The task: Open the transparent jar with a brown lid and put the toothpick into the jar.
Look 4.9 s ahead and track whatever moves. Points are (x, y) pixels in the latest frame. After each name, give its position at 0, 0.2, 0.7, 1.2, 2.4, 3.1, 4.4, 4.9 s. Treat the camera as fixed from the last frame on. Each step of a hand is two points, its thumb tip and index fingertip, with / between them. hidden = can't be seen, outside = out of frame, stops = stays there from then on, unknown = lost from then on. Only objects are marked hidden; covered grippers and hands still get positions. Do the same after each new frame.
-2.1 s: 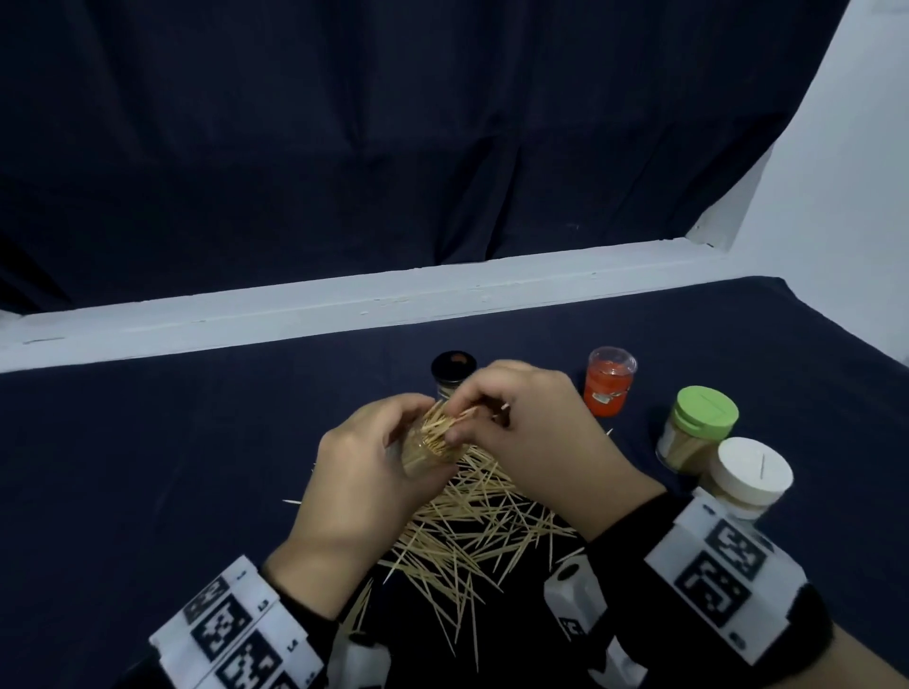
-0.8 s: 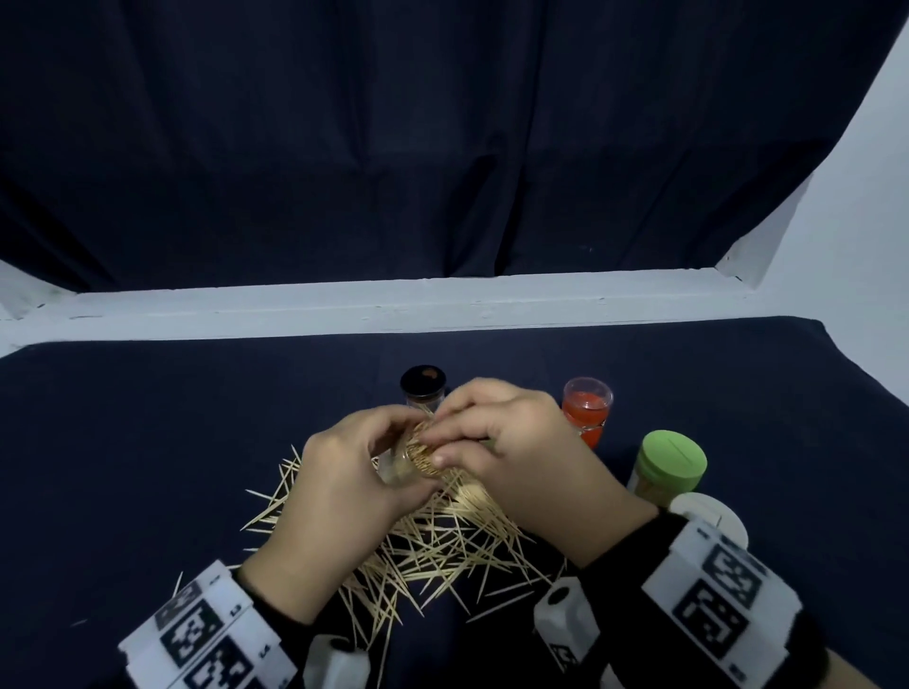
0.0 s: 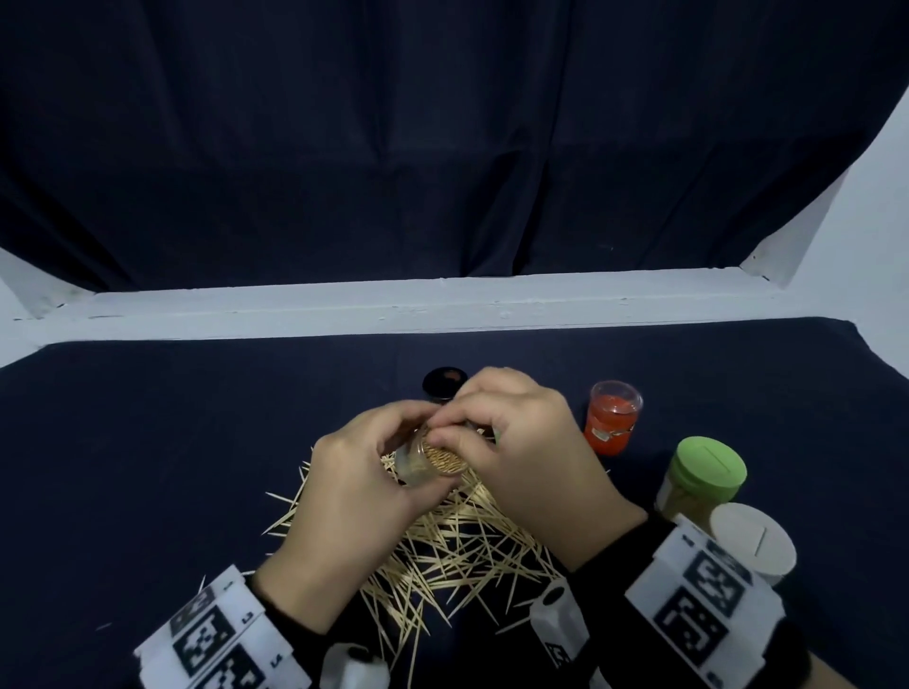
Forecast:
transparent toothpick jar with dark label: (425, 456) (424, 443) (425, 441) (427, 441) (415, 439) (473, 447) (494, 470) (501, 462)
left hand: (464, 488)/(455, 419) (457, 479)/(445, 411) (454, 472)/(442, 404) (463, 467)/(446, 398) (450, 470)/(417, 371) (510, 476)/(481, 364) (526, 490)/(493, 413) (520, 475)/(511, 403)
right hand: (431, 429)/(429, 429) (443, 407)/(441, 400) (434, 477)/(425, 430) (445, 476)/(430, 426) (443, 483)/(420, 436) (505, 456)/(467, 427) (629, 593)/(632, 616) (557, 445)/(553, 366)

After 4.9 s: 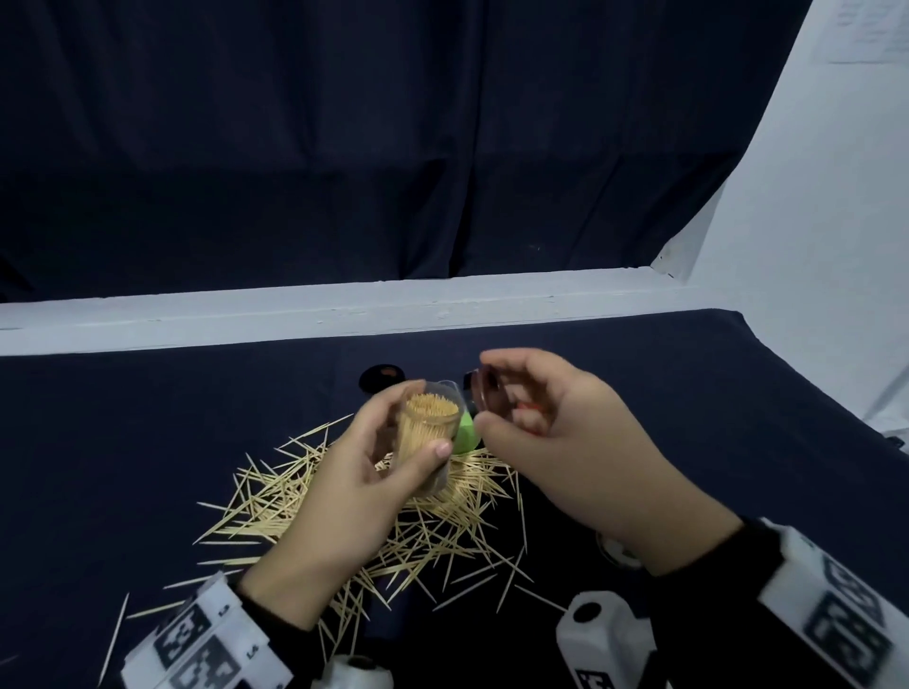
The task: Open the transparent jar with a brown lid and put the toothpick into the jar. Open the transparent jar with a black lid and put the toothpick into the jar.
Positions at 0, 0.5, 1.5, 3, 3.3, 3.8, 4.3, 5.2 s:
transparent toothpick jar with dark label: (425, 442) (442, 455) (566, 438) (569, 483) stops
brown lid: (487, 393) (474, 401) (582, 389) (583, 452) stops
transparent jar: (388, 406) (388, 406) (388, 406) (379, 382) (407, 440) (453, 506) (315, 448) (219, 490)
black lid: (381, 378) (381, 378) (381, 378) (395, 357) (451, 430) (514, 489) hidden hidden
left hand: (444, 454)/(436, 390) (451, 449)/(470, 436) (497, 491)/(484, 435) (407, 399)/(387, 361) (433, 476)/(437, 416) (486, 546)/(486, 488) (352, 480)/(325, 435) (296, 505)/(259, 472)
right hand: (474, 422)/(470, 352) (475, 426)/(434, 365) (558, 427)/(541, 375) (546, 578)/(536, 552) (499, 559)/(511, 501) (474, 516)/(465, 452) unknown

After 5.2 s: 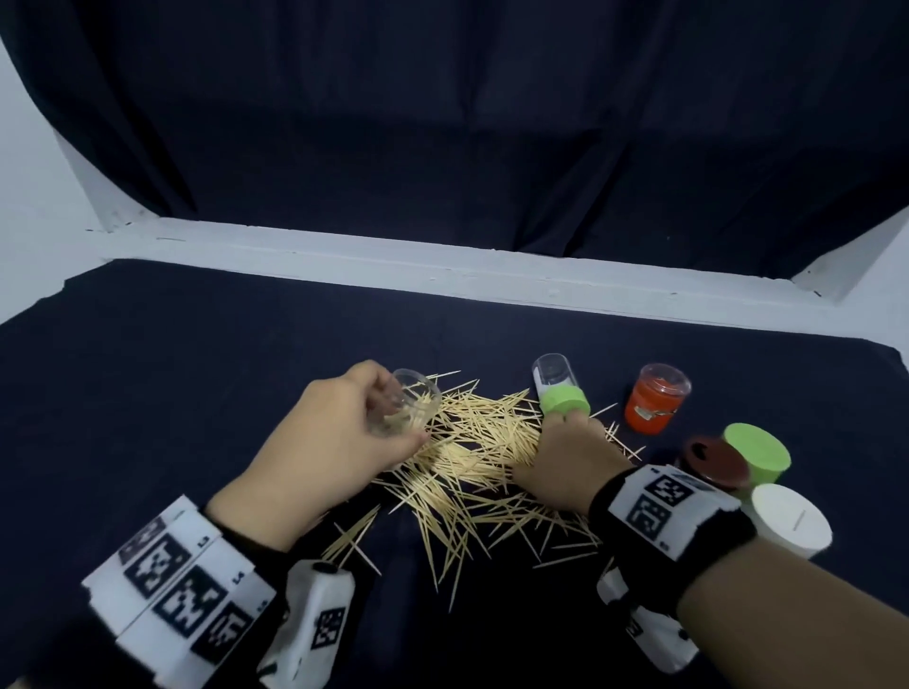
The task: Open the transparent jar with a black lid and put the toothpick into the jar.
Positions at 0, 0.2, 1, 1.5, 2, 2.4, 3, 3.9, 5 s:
transparent jar: (403, 403) (399, 416) (432, 410) (448, 400) (447, 391) (458, 384) (458, 377) (463, 364) (439, 348)
bunch of toothpicks: (508, 438) (508, 438) (503, 409) (488, 401) (479, 388) (471, 389) (461, 384) (475, 371) (449, 357)
left hand: (432, 438)/(403, 401) (423, 448)/(399, 410) (437, 445)/(424, 402) (470, 439)/(462, 391) (480, 426)/(460, 385) (483, 427)/(470, 375) (495, 415)/(472, 373) (490, 403)/(470, 354) (458, 385)/(456, 324)
right hand: (504, 460)/(548, 421) (509, 455)/(540, 416) (525, 428)/(527, 426) (536, 380)/(516, 385) (502, 415)/(454, 336) (495, 379)/(475, 371) (471, 395)/(464, 382) (493, 363)/(493, 345) (478, 382)/(443, 355)

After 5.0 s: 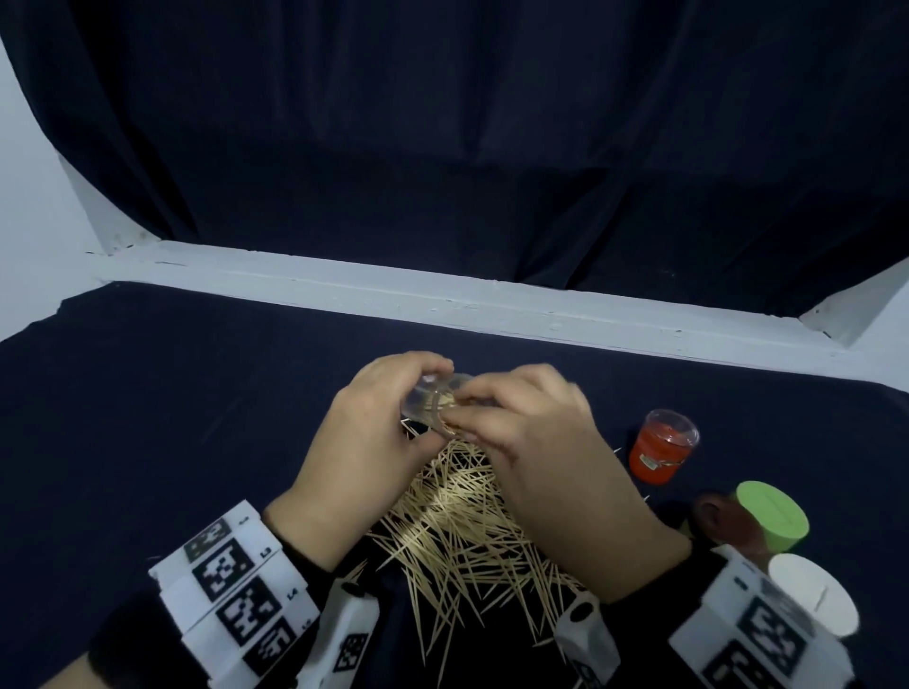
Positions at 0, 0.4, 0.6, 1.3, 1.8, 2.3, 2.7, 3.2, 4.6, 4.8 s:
transparent jar: (433, 402) (343, 397) (345, 412) (362, 428) (364, 435) (367, 439) (387, 453) (374, 432) (368, 425) (366, 419)
bunch of toothpicks: (445, 406) (353, 406) (353, 421) (366, 438) (364, 445) (362, 448) hidden hidden hidden hidden
bunch of toothpicks: hidden (455, 507) (455, 507) (440, 500) (432, 490) (449, 444) (403, 451) (408, 431) (385, 423) (380, 417)
left hand: (453, 436)/(452, 372) (357, 429)/(350, 371) (355, 442)/(354, 389) (370, 442)/(367, 409) (372, 447)/(365, 417) (373, 450)/(367, 422) (395, 478)/(403, 440) (394, 468)/(391, 417) (403, 465)/(384, 419) (399, 457)/(380, 403)
right hand: (474, 436)/(438, 407) (464, 484)/(499, 412) (425, 575)/(499, 500) (428, 543)/(468, 489) (468, 516)/(465, 520) (589, 483)/(556, 437) (459, 449)/(445, 441) (421, 454)/(400, 392) (395, 386)/(378, 377) (411, 366)/(411, 331)

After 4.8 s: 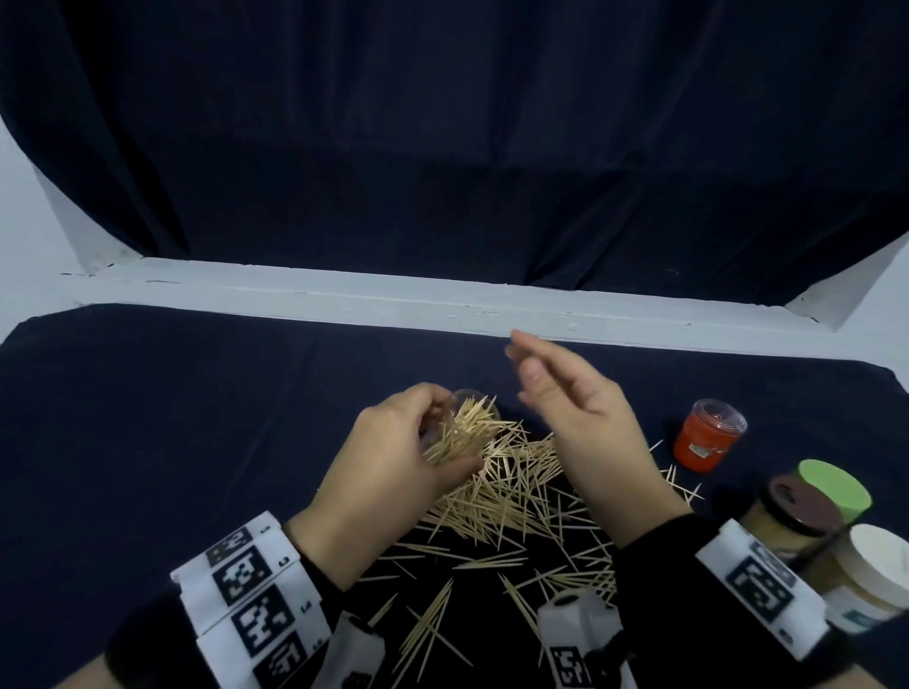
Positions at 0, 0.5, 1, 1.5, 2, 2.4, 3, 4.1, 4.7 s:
transparent jar: (454, 429) (446, 423) (446, 418) (452, 427) (454, 424) (458, 428) (393, 415) (391, 427) (398, 435)
bunch of toothpicks: (467, 426) (453, 422) (458, 419) (463, 421) (458, 419) (468, 432) (404, 418) (399, 429) (405, 436)
bunch of toothpicks: hidden hidden hidden hidden hidden hidden (475, 483) (475, 483) (437, 490)
left hand: (492, 466)/(470, 412) (466, 455)/(462, 397) (458, 453)/(456, 389) (469, 459)/(470, 398) (457, 459)/(471, 398) (458, 461)/(469, 398) (397, 453)/(405, 391) (393, 450)/(396, 401) (400, 458)/(400, 411)
right hand: (521, 371)/(502, 335) (466, 448)/(450, 433) (472, 441)/(459, 429) (485, 458)/(444, 430) (489, 476)/(438, 422) (492, 433)/(468, 416) (587, 392)/(575, 341) (458, 534)/(485, 443) (456, 508)/(465, 477)

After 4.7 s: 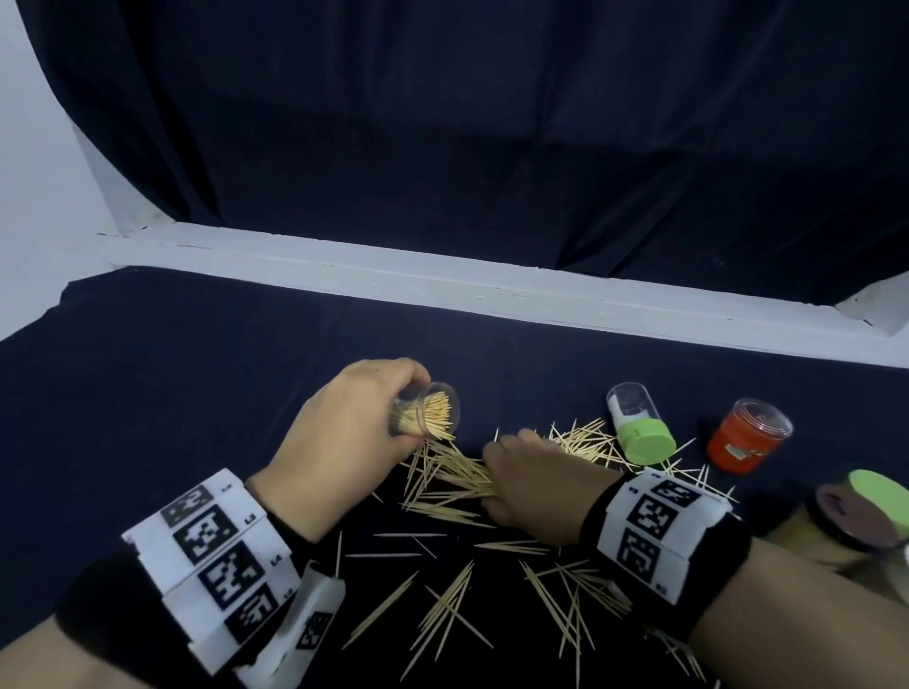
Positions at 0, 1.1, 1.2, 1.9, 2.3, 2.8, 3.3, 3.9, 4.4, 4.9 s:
transparent jar: (426, 413) (444, 431) (448, 431) (447, 423) (442, 418) (442, 410) (444, 410) (454, 412) (451, 409) (454, 404)
bunch of toothpicks: (462, 472) (469, 427) (468, 429) (465, 424) (459, 414) (464, 402) (464, 407) (482, 410) (494, 410) (485, 404)
left hand: (427, 437)/(430, 390) (457, 461)/(464, 414) (458, 468)/(465, 420) (463, 456)/(469, 396) (470, 451)/(464, 386) (461, 462)/(455, 387) (467, 452)/(463, 383) (474, 455)/(474, 381) (470, 454)/(468, 378) (464, 446)/(468, 375)
right hand: (479, 491)/(489, 461) (519, 421)/(493, 400) (509, 419)/(494, 408) (468, 414)/(468, 416) (470, 408)/(456, 390) (481, 405)/(474, 398) (481, 409)/(469, 397) (491, 390)/(496, 348) (483, 436)/(479, 406) (509, 397)/(501, 382)

